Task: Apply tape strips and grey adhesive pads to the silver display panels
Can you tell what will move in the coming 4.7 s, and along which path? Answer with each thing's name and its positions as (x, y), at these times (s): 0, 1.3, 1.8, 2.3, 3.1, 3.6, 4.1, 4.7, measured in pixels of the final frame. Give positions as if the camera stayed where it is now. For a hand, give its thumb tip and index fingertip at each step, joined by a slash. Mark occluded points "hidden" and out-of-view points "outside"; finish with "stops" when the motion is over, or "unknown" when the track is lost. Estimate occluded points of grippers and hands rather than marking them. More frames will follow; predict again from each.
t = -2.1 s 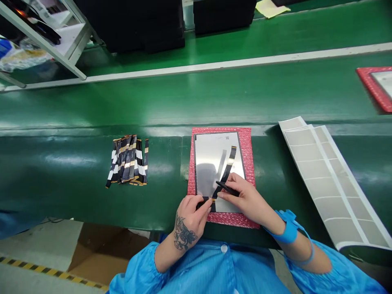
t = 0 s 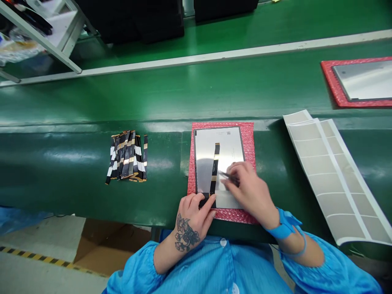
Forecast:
silver display panel on red bubble wrap: (220, 167) (193, 92) (98, 90) stops
black tape strip with gold ends: (215, 168) (193, 84) (168, 92) stops
black tweezers: (230, 177) hidden hidden hidden (231, 244) (228, 242) (227, 241) (225, 239)
left hand: (210, 210)/(214, 196) (192, 56)/(188, 57) unknown

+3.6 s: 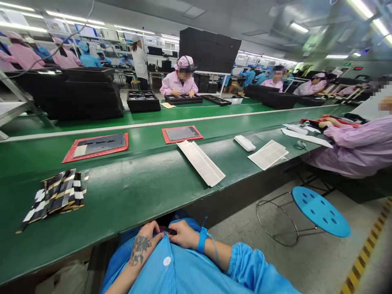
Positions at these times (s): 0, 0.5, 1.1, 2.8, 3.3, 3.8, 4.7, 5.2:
silver display panel on red bubble wrap: (182, 133) (182, 133) (182, 133) (152, 133) (156, 169) (157, 174) stops
black tweezers: (170, 231) (171, 235) (168, 232) (174, 126) (171, 184) (185, 162) (200, 139) (190, 138)
left hand: (163, 234)/(160, 235) (167, 236)/(166, 240) (167, 232)/(169, 232) (149, 168)/(156, 170) (134, 172)/(139, 168) (172, 165)/(178, 164) (195, 160)/(193, 159) (197, 161)/(196, 158)
right hand: (168, 239)/(173, 240) (166, 243)/(166, 237) (166, 229)/(167, 236) (164, 127)/(170, 127) (161, 186)/(163, 196) unknown

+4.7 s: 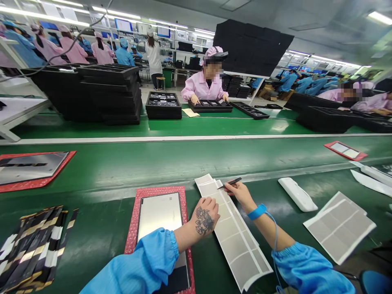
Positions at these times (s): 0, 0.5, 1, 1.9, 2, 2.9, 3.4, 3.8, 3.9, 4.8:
black tweezers: (230, 183) (218, 190) (243, 217) (210, 272) stops
grey adhesive pad: (209, 188) (203, 191) (204, 226) (152, 280) (157, 277) (176, 271) stops
left hand: (219, 215)/(215, 210) (220, 217)/(219, 207) (224, 276)/(219, 274) (145, 274)/(141, 291) (147, 276)/outside (156, 281)/outside stops
right hand: (223, 183)/(226, 184) (211, 192)/(214, 191) (231, 219)/(235, 215) (194, 273)/(200, 267) (196, 273)/(201, 268) (200, 273)/(200, 274) stops

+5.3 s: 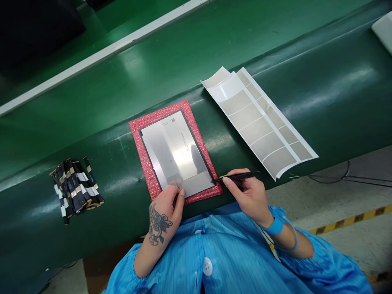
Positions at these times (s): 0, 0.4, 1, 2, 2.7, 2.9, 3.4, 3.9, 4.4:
black tweezers: (236, 176) (237, 177) (237, 177) (236, 177) (237, 176) (242, 181) (219, 179) (205, 176) (204, 178)
left hand: (182, 191)/(181, 201) (181, 190)/(182, 199) (182, 189)/(181, 200) (181, 189)/(174, 203) (219, 205)/(208, 178) (218, 203)/(212, 179) (206, 212)/(209, 192) (192, 206)/(185, 182) (193, 209)/(190, 188)
right hand: (224, 178)/(224, 178) (224, 178)/(225, 177) (223, 178)/(224, 178) (223, 178)/(224, 178) (224, 177)/(226, 176) (227, 179)/(229, 177) (215, 179)/(213, 175) (199, 177)/(200, 175) (198, 178)/(200, 176)

